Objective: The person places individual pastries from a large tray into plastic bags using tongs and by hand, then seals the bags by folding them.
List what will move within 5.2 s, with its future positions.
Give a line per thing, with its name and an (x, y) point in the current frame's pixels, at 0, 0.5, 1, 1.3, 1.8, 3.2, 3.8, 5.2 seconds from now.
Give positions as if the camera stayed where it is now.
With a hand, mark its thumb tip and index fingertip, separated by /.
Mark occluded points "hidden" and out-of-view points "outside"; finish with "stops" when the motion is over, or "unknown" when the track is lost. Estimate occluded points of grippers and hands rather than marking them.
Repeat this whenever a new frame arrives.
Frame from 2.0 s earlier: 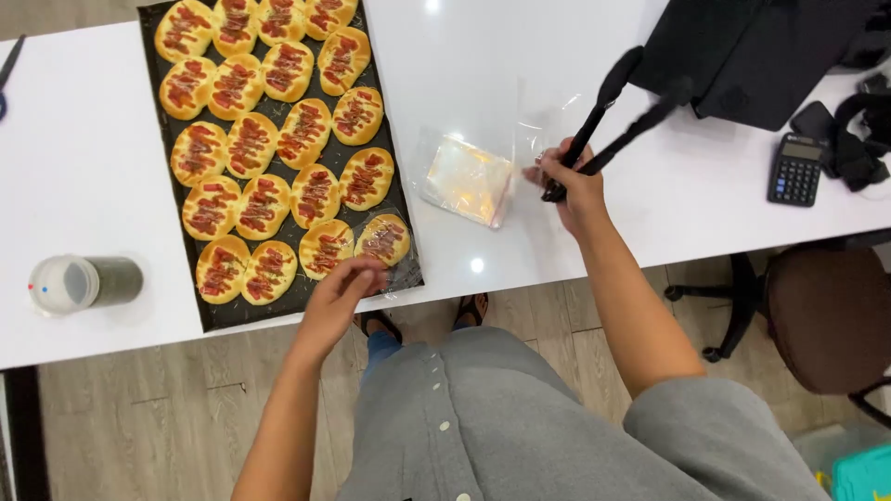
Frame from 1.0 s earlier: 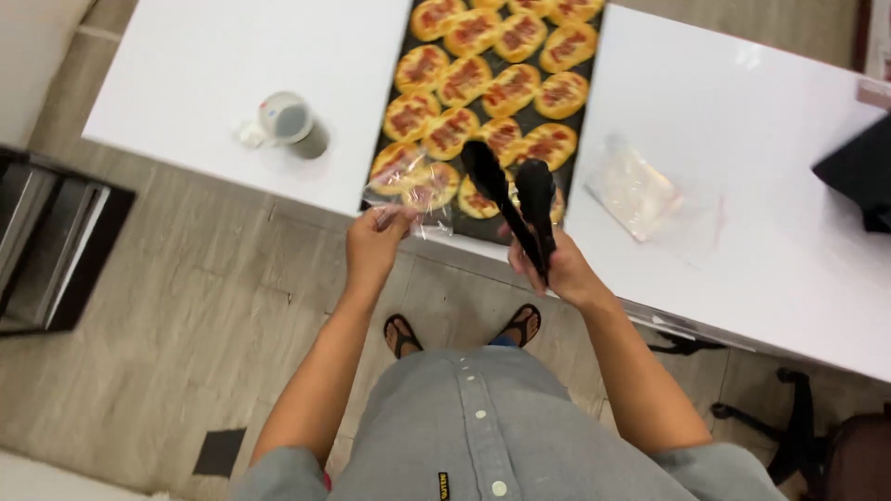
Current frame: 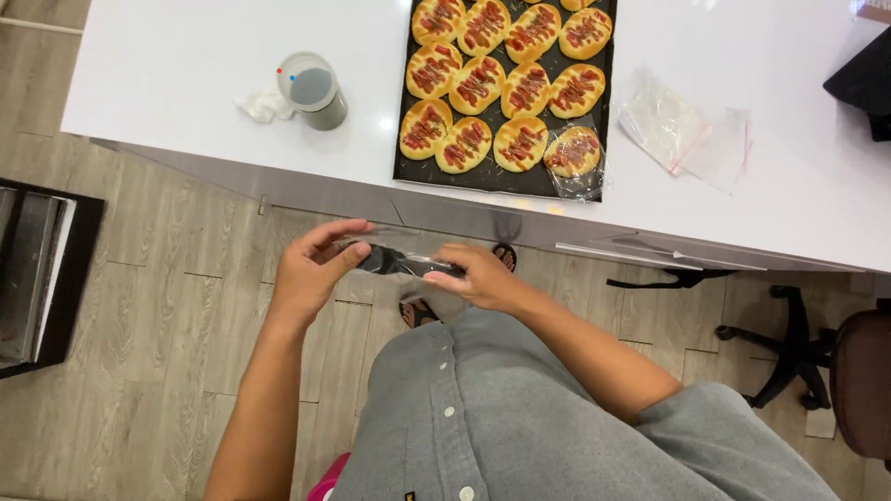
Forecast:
black tongs: (411, 264) (471, 202) (569, 182) (567, 171) (542, 159) (578, 106) (567, 89) (673, 194)
oval sausage pastry: (521, 143) (521, 143) (521, 143) (521, 143) (521, 143) (536, 96) (534, 78) (510, 163)
clear plastic bag: (383, 253) (426, 205) (409, 154) (419, 115) (432, 106) (540, 61) (528, 70) (505, 180)
left hand: (370, 246)/(361, 221) (430, 177)/(419, 159) (394, 78)/(395, 94) (400, 38)/(410, 58) (406, 1)/(427, 39) (549, 3)/outside (523, 64)/(535, 20) (515, 149)/(485, 160)
right hand: (426, 273)/(426, 268) (494, 211)/(482, 199) (583, 183)/(580, 208) (579, 171)/(567, 189) (545, 158)/(534, 180) (596, 126)/(584, 113) (587, 108)/(574, 107) (685, 190)/(654, 232)

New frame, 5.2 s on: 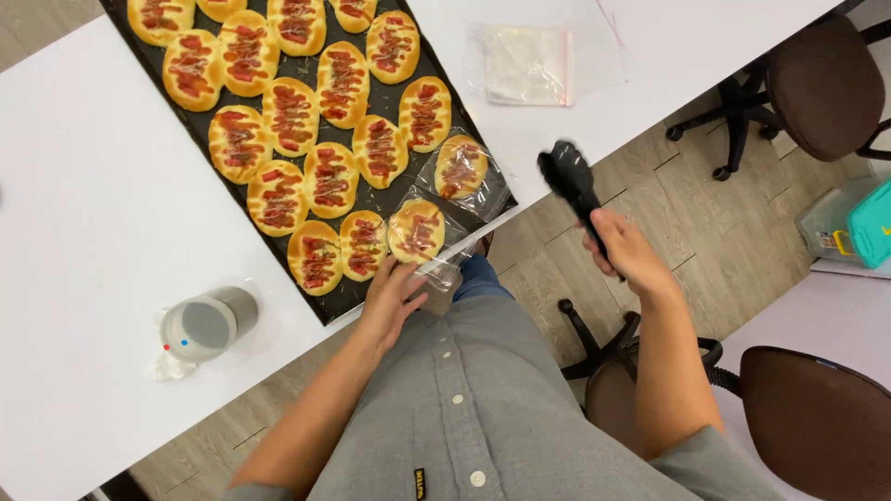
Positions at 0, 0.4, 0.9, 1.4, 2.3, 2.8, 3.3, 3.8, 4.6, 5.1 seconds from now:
black tongs: (582, 202) (654, 11) outside (608, 30) (510, 62) (560, 45) (414, 209) (475, 270) (470, 324) (421, 285)
clear plastic bag: (592, 49) (592, 49) outside (507, 106) (449, 179) (346, 272) (381, 255) (417, 264) (450, 322) (278, 350)
left hand: (416, 255)/(393, 255) (429, 250)/(411, 236) (499, 149)/(496, 140) (507, 100)/(485, 109) (450, 177)/(422, 183) (308, 256)/(310, 258) (381, 288)/(371, 276) (445, 288)/(432, 276) (457, 353)/(424, 316) (220, 373)/(219, 334)
right hand: (591, 196)/(586, 245) (630, 60)/(642, 55) (611, 24)/(631, 7) (600, 40)/(563, 68) (477, 131)/(493, 115) (519, 101)/(557, 85) (410, 269)/(416, 220) (501, 279)/(505, 297) (499, 325)/(489, 325) (438, 300)/(447, 289)

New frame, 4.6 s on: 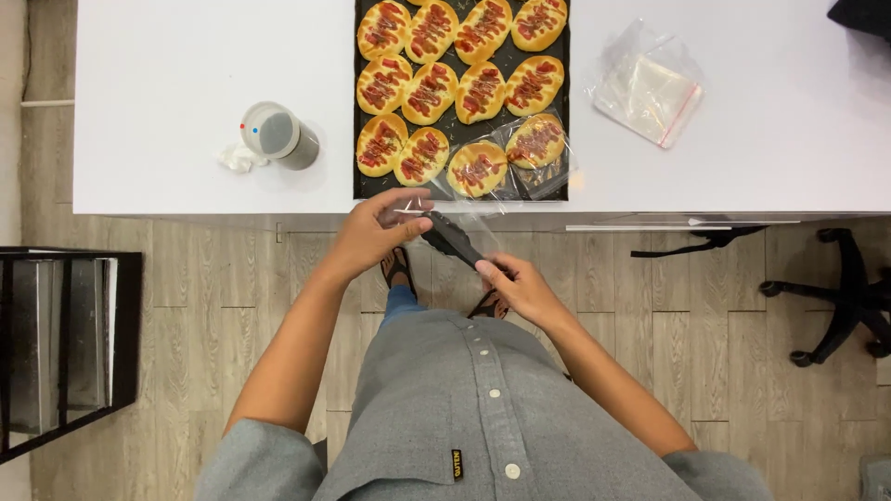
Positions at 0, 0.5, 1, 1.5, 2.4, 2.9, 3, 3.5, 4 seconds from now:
black tongs: (462, 250) (443, 197) (443, 186) (427, 148) (468, 123) (476, 116) (470, 118) (437, 114) (400, 112)
oval sausage pastry: (422, 156) (422, 156) (422, 156) (423, 124) (441, 117) (434, 130) (429, 121) (408, 98) (402, 93)
clear plastic bag: (445, 216) (325, 179) (345, 174) (332, 133) (374, 78) (400, 70) (412, 80) (411, 106) (411, 102)
left hand: (434, 227)/(428, 190) (259, 134)/(277, 122) (265, 110)/(296, 105) (252, 75)/(283, 75) (304, 21)/(323, 27) (403, 15)/(403, 2) (422, 15)/(421, 3) (346, 39)/(336, 7) (351, 130)/(334, 108)
right hand: (486, 263)/(478, 265) (449, 208)/(462, 219) (446, 192)/(456, 207) (423, 164)/(439, 153) (491, 138)/(485, 125) (504, 125)/(488, 115) (498, 127)/(483, 116) (461, 133)/(455, 123) (405, 136)/(410, 134)

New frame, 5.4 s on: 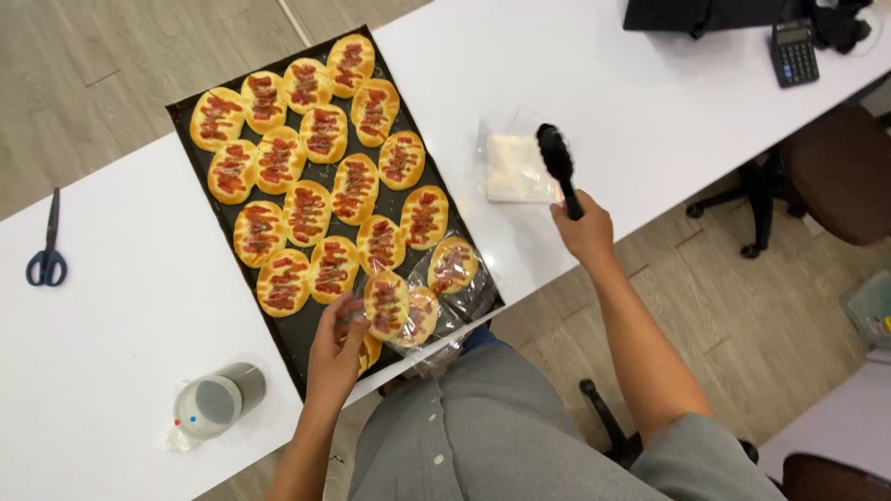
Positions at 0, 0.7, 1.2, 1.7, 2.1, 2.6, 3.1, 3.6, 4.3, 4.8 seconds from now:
black tongs: (561, 170) (480, 156) (398, 219) (264, 346) (247, 373) (245, 378) (233, 420) (282, 399) (337, 318) (327, 340)
oval sausage pastry: (365, 351) (365, 351) (365, 351) (365, 351) (365, 351) (365, 351) (365, 351) (365, 351) (365, 351) (313, 357)
clear plastic bag: hidden (434, 212) (342, 303) (199, 379) (218, 386) (213, 388) (162, 454) (247, 428) outside (212, 467)
left hand: (359, 317)/(350, 293) (418, 266)/(385, 246) (326, 303)/(319, 293) (177, 408)/(165, 391) (207, 416)/(211, 404) (225, 456)/(215, 439) outside/(82, 465) outside/(196, 449) outside outside/(182, 462)
right hand: (550, 210)/(563, 215) (453, 212)/(459, 200) (371, 287)/(389, 265) (289, 348)/(274, 322) (258, 389)/(287, 363) (258, 399)/(271, 365) (242, 421)/(282, 432) (304, 398)/(309, 392) (334, 311)/(340, 287) (342, 335)/(334, 322)

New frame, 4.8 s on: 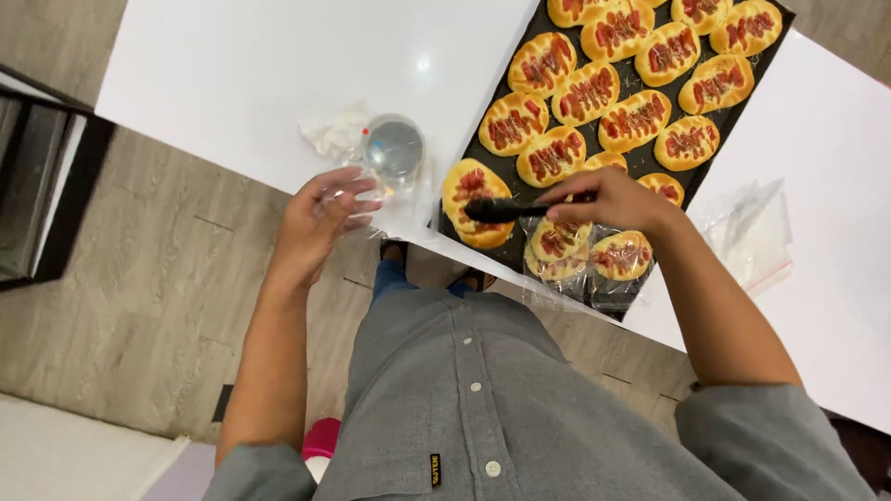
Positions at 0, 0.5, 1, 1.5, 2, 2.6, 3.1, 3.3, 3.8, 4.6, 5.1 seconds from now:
black tongs: (526, 210) (507, 209) (508, 198) (505, 302) (605, 248) (542, 244) (531, 230) (534, 226) (753, 241) (773, 240) (841, 288)
pack of clear plastic bags: (749, 244) (749, 244) (749, 244) (749, 244) (749, 244) (749, 244) (749, 244) (749, 244) (749, 244) (725, 241) (708, 237)
oval sausage pastry: (560, 237) (560, 237) (560, 237) (560, 237) (560, 237) (520, 241) (515, 231) stops
oval sausage pastry: (476, 203) (477, 169) (509, 161) (483, 181) (493, 218) (469, 198) (470, 202) (470, 205) (477, 200) (470, 203) (470, 203)
clear plastic bag: (558, 245) (558, 245) (558, 245) (558, 245) (558, 245) (515, 245) stops
clear plastic bag: (383, 202) (486, 181) (503, 178) (477, 201) (488, 228) (465, 204) (468, 202) (469, 205) (474, 203) (467, 201) (467, 201)
left hand: (349, 192)/(356, 171) (471, 156)/(499, 95) (489, 234)/(485, 244) (488, 162)/(484, 153) (488, 206)/(484, 163) (454, 256)/(479, 239) (458, 225)/(467, 174) (455, 237)/(467, 194) (487, 212)/(497, 166) (510, 283)/(521, 259) (516, 312)/(523, 285)
right hand: (548, 222)/(541, 204) (520, 238)/(521, 224) (505, 230)/(508, 228) (497, 311)/(490, 326) (574, 267)/(585, 279) (514, 281)/(530, 268) (521, 265)/(544, 247) (522, 256)/(539, 250) (727, 274)/(749, 267) (758, 276)/(761, 272) (752, 284)/(768, 287)

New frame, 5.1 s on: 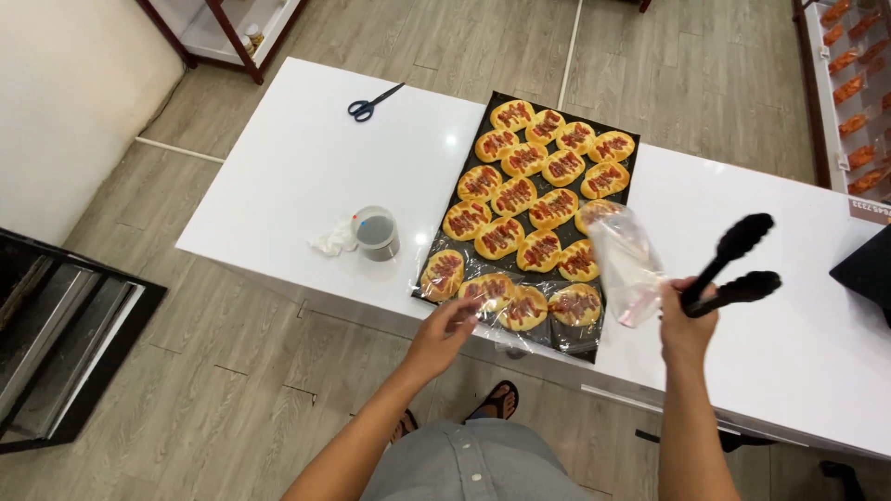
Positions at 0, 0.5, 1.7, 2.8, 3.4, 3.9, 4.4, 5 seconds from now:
black tongs: (727, 271) (452, 349) (693, 335) (762, 255) (697, 276) (677, 210) (787, 243) (603, 278)
pack of clear plastic bags: (626, 264) (375, 368) (598, 361) (699, 338) (669, 338) (741, 270) stops
clear plastic bag: hidden hidden hidden hidden hidden (673, 278) (680, 264) (530, 316)
left hand: (476, 321)/(480, 302) (333, 348)/(325, 322) (575, 365)/(586, 378) (697, 328)/(698, 321) (675, 328)/(684, 325) (654, 308)/(653, 270) (696, 283)/(638, 246) (531, 295)/(519, 272)
right hand: (668, 288)/(681, 287) (398, 383)/(425, 370) (632, 361)/(643, 349) (739, 288)/(731, 284) (706, 300)/(708, 297) (691, 228)/(693, 221) (727, 259)/(738, 256) (545, 302)/(563, 301)

